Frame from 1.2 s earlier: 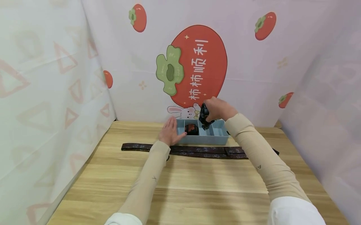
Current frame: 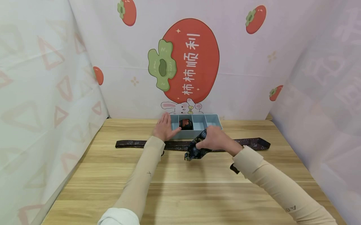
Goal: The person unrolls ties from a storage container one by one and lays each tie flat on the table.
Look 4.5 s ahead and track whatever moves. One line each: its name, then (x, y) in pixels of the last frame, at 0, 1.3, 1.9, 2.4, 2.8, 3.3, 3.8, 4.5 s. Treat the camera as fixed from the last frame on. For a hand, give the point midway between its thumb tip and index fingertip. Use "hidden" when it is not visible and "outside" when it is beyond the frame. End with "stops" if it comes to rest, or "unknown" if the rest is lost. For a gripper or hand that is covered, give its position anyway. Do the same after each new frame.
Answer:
navy tie with blue and yellow floral pattern: (197, 148) (195, 164) (197, 164) (199, 166) stops
left hand: (175, 121) (175, 121) (177, 134) (193, 162) (196, 168) (196, 167) (192, 168) (190, 168)
right hand: (203, 145) (200, 163) (210, 160) (201, 157) (197, 161) (205, 161) (213, 161) (206, 162)

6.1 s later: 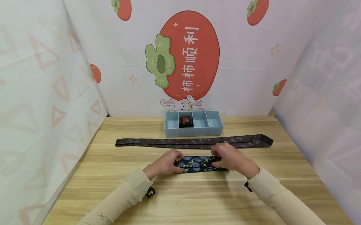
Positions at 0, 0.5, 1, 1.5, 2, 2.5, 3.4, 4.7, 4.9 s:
left hand: (184, 166) (179, 166) (176, 166) (175, 166) (169, 166) (166, 166) (161, 166) (154, 167) (153, 167)
right hand: (214, 162) (223, 162) (227, 160) (219, 162) (228, 161) (224, 161) (232, 160) (234, 160) (238, 159)

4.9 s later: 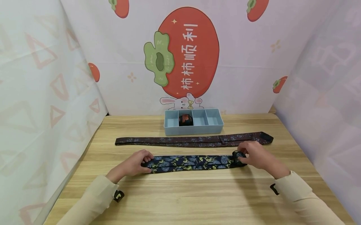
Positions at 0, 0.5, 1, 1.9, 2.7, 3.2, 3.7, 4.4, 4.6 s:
left hand: (152, 166) (152, 166) (153, 166) (146, 165) (144, 166) (144, 166) (142, 166) (139, 166) (138, 166)
right hand: (238, 158) (232, 158) (243, 158) (237, 159) (253, 159) (244, 160) (254, 159) stops

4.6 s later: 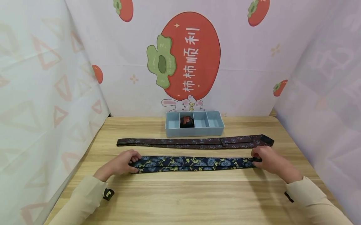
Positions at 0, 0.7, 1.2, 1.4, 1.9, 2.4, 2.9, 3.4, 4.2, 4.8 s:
navy tie with blue and yellow floral pattern: (195, 164) (197, 163) (195, 163) (195, 163) (196, 163) (197, 163) (199, 161) (198, 155) stops
left hand: (139, 166) (136, 166) (134, 166) (132, 166) (130, 166) (130, 166) (130, 164) (131, 159) (152, 121) (172, 116)
right hand: (253, 162) (267, 160) (258, 161) (260, 160) (269, 159) (270, 159) (274, 157) (271, 153) (231, 123) (192, 119)

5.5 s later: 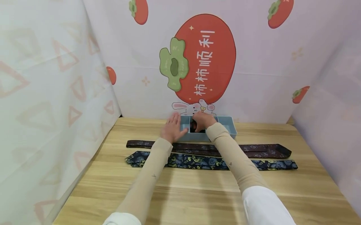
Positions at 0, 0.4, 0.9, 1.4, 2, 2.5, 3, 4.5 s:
black tie with orange flowers: (195, 126) (193, 127) (193, 127) (193, 126) (198, 120) (204, 127) (208, 157) (202, 183)
right hand: (195, 129) (196, 128) (194, 127) (194, 127) (197, 119) (204, 127) (211, 157) (204, 183)

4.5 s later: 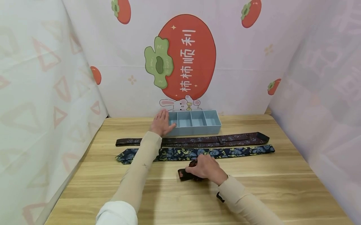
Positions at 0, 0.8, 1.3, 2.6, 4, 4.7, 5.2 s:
black tie with orange flowers: (191, 172) (195, 169) (194, 173) (204, 172) stops
left hand: (171, 117) (182, 147) (188, 172) (185, 175) (179, 175) (176, 175) (171, 175)
right hand: (192, 172) (200, 157) (192, 163) (215, 161) (233, 165) (227, 167) (236, 166)

